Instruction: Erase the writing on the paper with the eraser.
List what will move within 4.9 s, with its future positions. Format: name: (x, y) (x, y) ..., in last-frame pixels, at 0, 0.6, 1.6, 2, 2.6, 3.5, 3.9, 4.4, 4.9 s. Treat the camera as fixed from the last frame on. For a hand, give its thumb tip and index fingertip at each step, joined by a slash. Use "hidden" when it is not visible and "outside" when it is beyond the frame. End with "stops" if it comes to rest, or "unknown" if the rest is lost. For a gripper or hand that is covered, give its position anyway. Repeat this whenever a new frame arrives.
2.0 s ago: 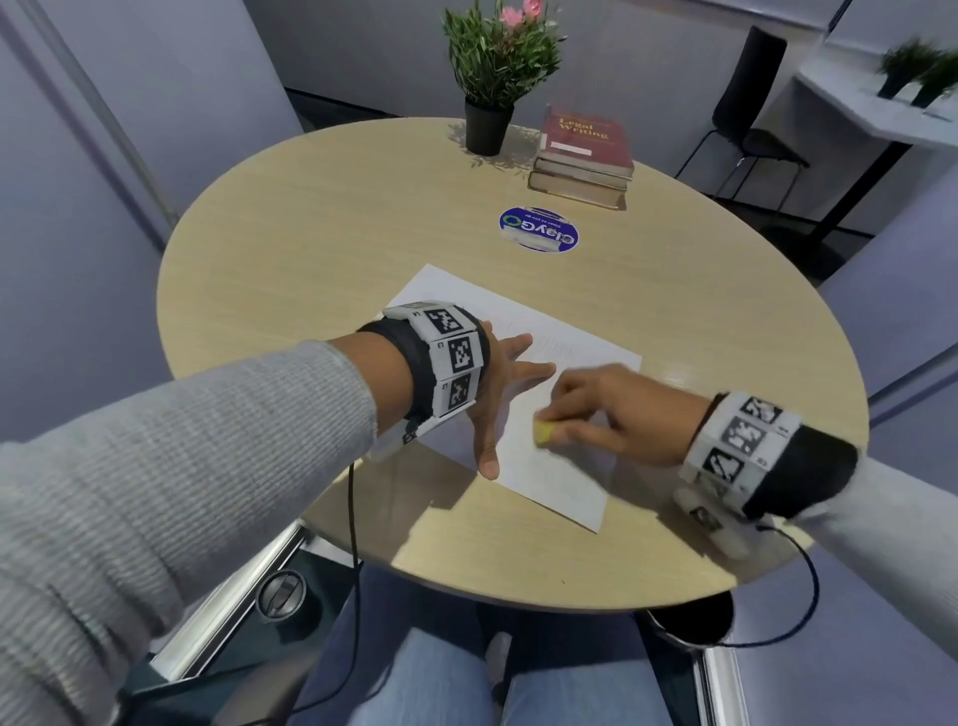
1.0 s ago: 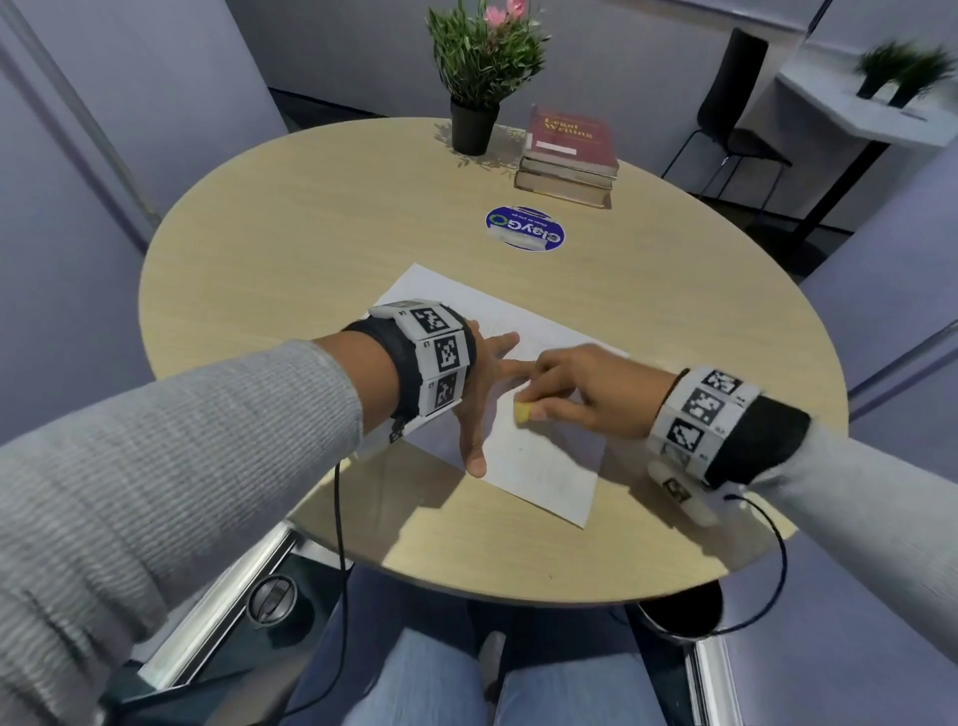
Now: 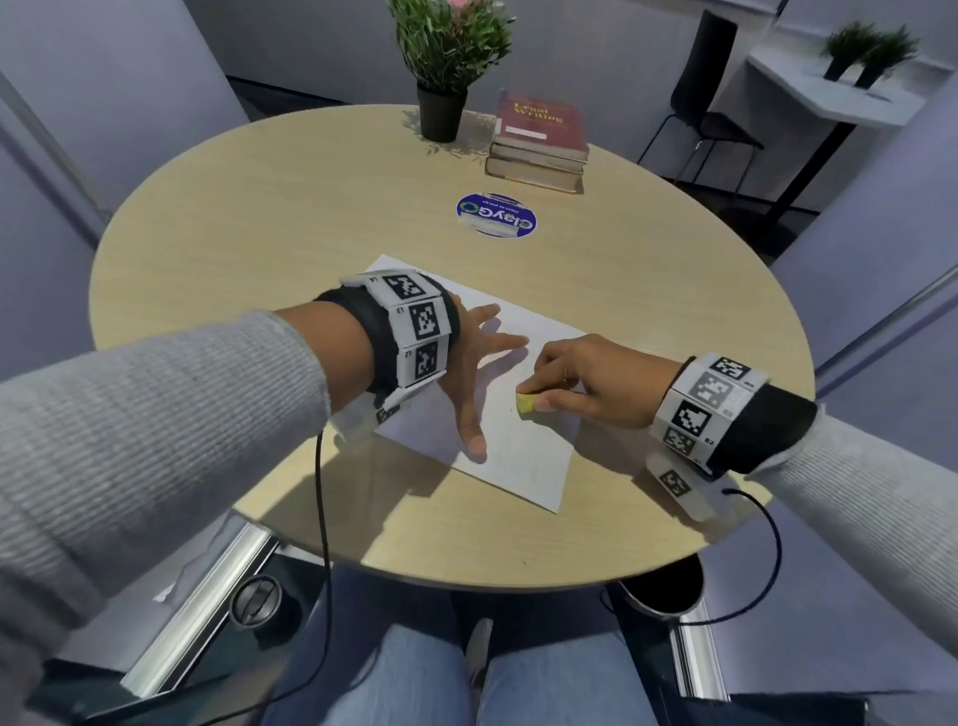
yellow eraser: (527, 403) (524, 408) (521, 405) (537, 401) (544, 404) (523, 462) (552, 407) (534, 458) (544, 433)
left hand: (494, 472)/(520, 338) (469, 465)/(527, 348) (470, 455)/(528, 346) (470, 457)/(528, 349) (484, 471)/(539, 355) (481, 488)/(537, 356) (499, 493)/(543, 358) stops
right hand: (533, 401)/(516, 395) (532, 410)/(513, 402) (528, 403)/(511, 399) (548, 396)/(529, 390) (554, 400)/(534, 392) (538, 454)/(513, 449) (562, 406)/(543, 398) (545, 454)/(523, 454) (557, 427)/(535, 426)

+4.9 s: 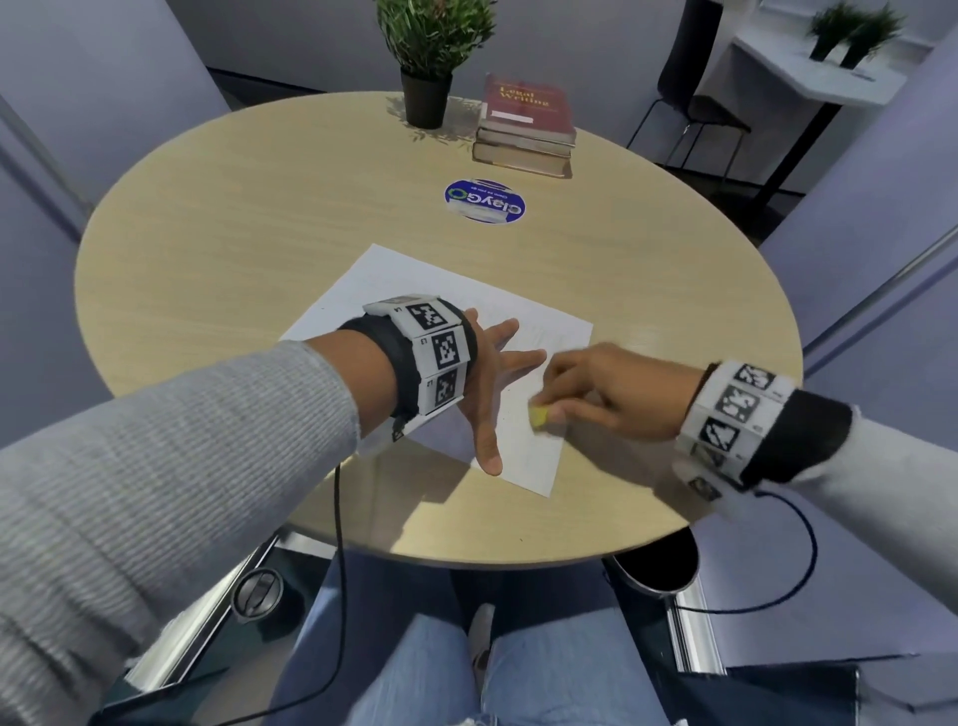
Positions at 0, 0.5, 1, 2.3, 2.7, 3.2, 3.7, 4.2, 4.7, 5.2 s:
yellow eraser: (539, 415) (555, 399) (552, 421) (530, 472) (619, 372) (600, 400) (554, 404) (577, 353) (549, 413) (571, 351)
white sheet of paper: (436, 364) (437, 363) (436, 364) (432, 363) (442, 362) (436, 365) (427, 373) stops
left hand: (497, 471)/(543, 344) (505, 473)/(549, 348) (510, 484)/(554, 353) (509, 475)/(555, 352) (491, 409)/(503, 292) (557, 408)/(548, 318) (537, 440)/(551, 334) (538, 437)/(549, 332) stops
right hand: (551, 408)/(530, 408) (564, 395)/(545, 393) (558, 419)/(540, 423) (540, 461)/(518, 465) (628, 370)/(602, 351) (607, 395)/(591, 386) (548, 407)/(551, 398) (568, 358)/(568, 349) (546, 423)/(543, 410) (566, 356)/(565, 346)

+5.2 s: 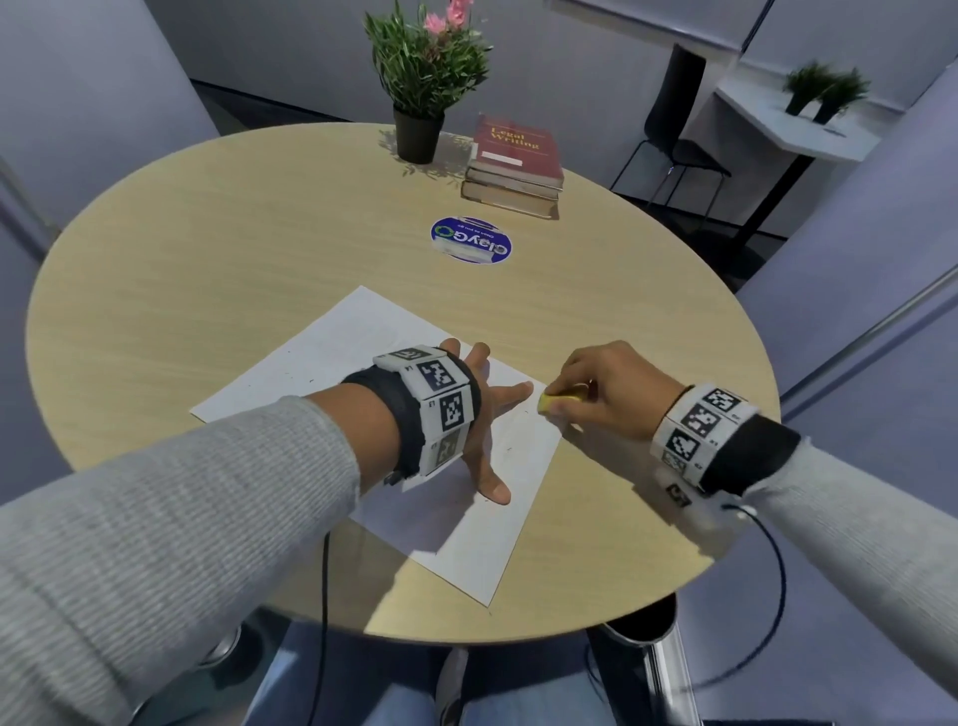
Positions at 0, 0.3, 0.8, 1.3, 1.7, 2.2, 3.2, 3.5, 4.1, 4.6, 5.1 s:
yellow eraser: (551, 404) (538, 415) (540, 417) (506, 437) (527, 406) (521, 405) (535, 406) (513, 421) (496, 437) (499, 432) (525, 409)
left hand: (509, 496)/(531, 375) (507, 498)/(530, 377) (509, 482)/(515, 369) (510, 491)/(514, 366) (505, 485)/(506, 370) (498, 472)/(500, 368) stops
right hand: (545, 409)/(545, 398) (533, 423)/(530, 411) (534, 421)/(531, 407) (508, 439)/(504, 436) (526, 408)/(520, 395) (519, 405)/(515, 401) (530, 408)/(527, 403) (509, 426)/(506, 422) (491, 440)/(490, 433) (496, 436)/(493, 425) (524, 410)/(521, 400)

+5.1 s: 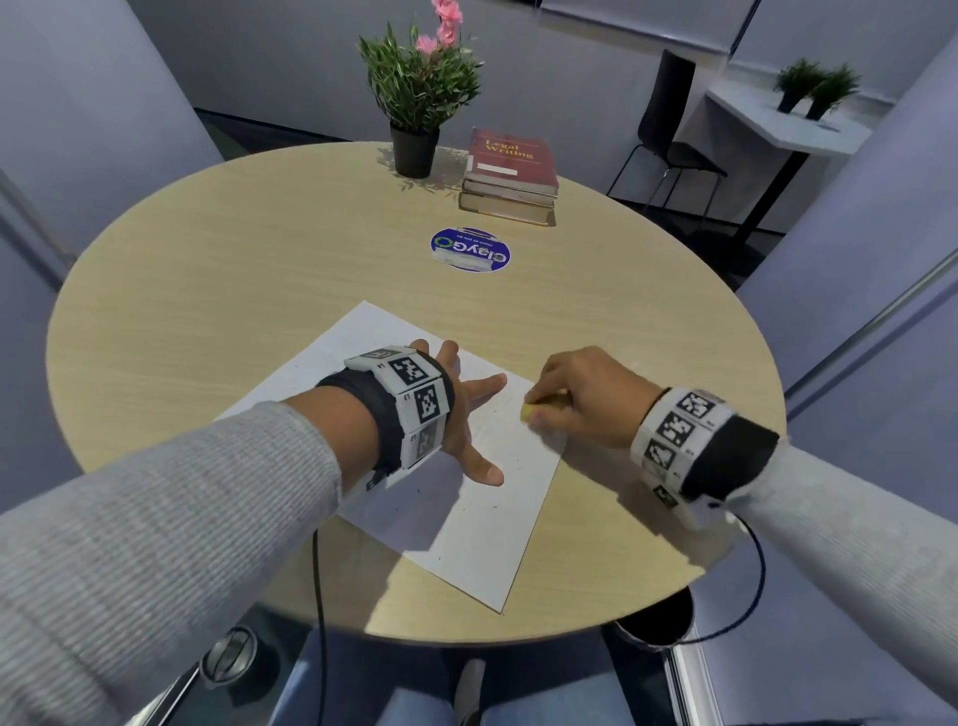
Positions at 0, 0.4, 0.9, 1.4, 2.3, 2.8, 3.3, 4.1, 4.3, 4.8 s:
yellow eraser: (530, 412) (521, 428) (502, 475) (537, 389) (521, 398) (497, 431) (495, 420) (502, 391) (477, 431) (499, 394)
left hand: (503, 477)/(504, 369) (498, 491)/(504, 371) (504, 501)/(505, 373) (488, 464)/(486, 356) (489, 479)/(487, 365) stops
right hand: (529, 413)/(525, 404) (518, 432)/(511, 419) (500, 475)/(493, 463) (542, 388)/(536, 381) (515, 400)/(514, 393) (496, 435)/(492, 427) (490, 425)/(488, 418) (500, 394)/(499, 389) (480, 438)/(476, 433) (497, 398)/(495, 391)

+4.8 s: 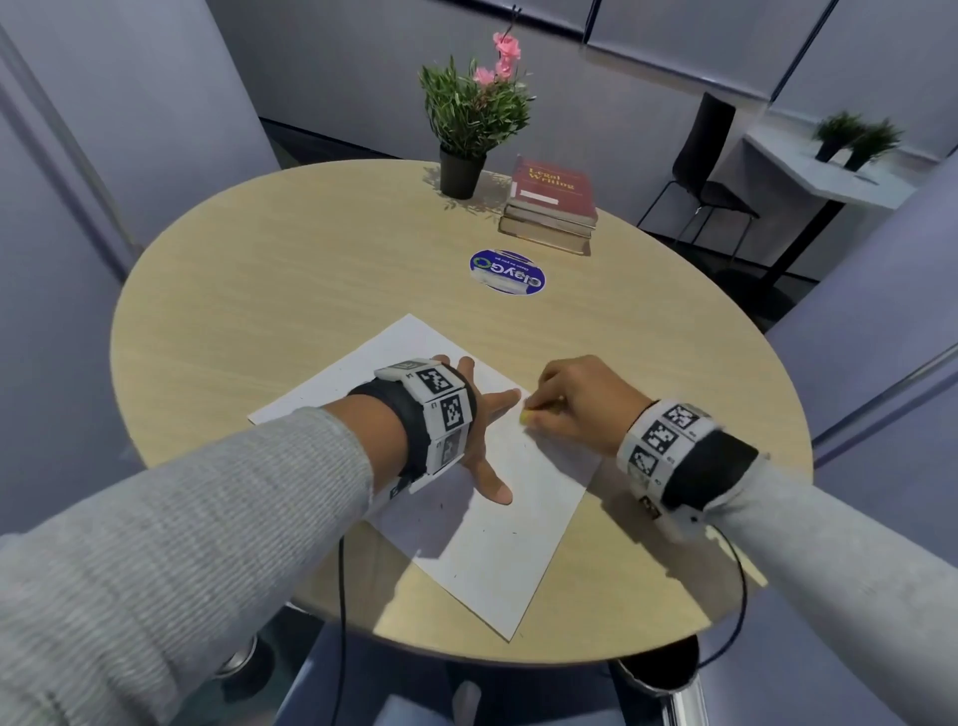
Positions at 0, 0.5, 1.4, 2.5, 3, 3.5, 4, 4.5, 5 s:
yellow eraser: (528, 416) (523, 417) (528, 413) (497, 424) (512, 403) (489, 420) (484, 418) (484, 409) (476, 416)
left hand: (512, 497)/(517, 383) (501, 491)/(500, 384) (494, 484)/(494, 374) (493, 486)/(494, 376) (496, 471)/(494, 361) (485, 466)/(480, 362) stops
right hand: (526, 420)/(525, 413) (523, 420)/(522, 411) (526, 414)/(525, 410) (498, 426)/(496, 421) (512, 403)/(510, 395) (485, 421)/(484, 417) (483, 417)/(481, 413) (484, 408)/(483, 405) (475, 415)/(471, 414)

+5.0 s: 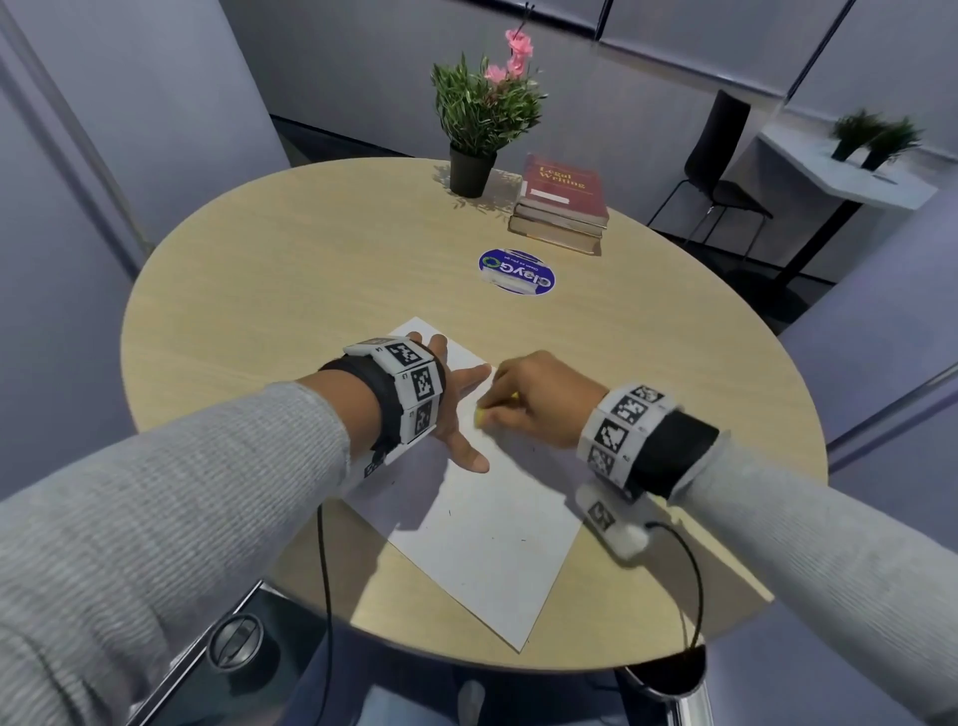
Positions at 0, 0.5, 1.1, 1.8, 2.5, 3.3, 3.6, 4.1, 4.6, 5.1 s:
yellow eraser: (484, 416) (503, 392) (466, 431) (458, 424) (458, 424) (476, 398) (489, 388) (469, 398) (456, 402) (454, 404)
left hand: (492, 470)/(491, 360) (459, 453)/(461, 352) (461, 457)/(463, 352) (457, 455)/(463, 352) (457, 457)/(463, 354) (465, 457)/(463, 353) (445, 445)/(447, 353) (442, 449)/(447, 351) stops
right hand: (483, 416)/(479, 414) (503, 393)/(500, 387) (468, 432)/(459, 425) (463, 422)/(456, 414) (463, 425)/(454, 415) (476, 401)/(466, 391) (493, 389)/(482, 378) (467, 398)/(466, 392) (454, 404)/(449, 397) (453, 407)/(452, 402)

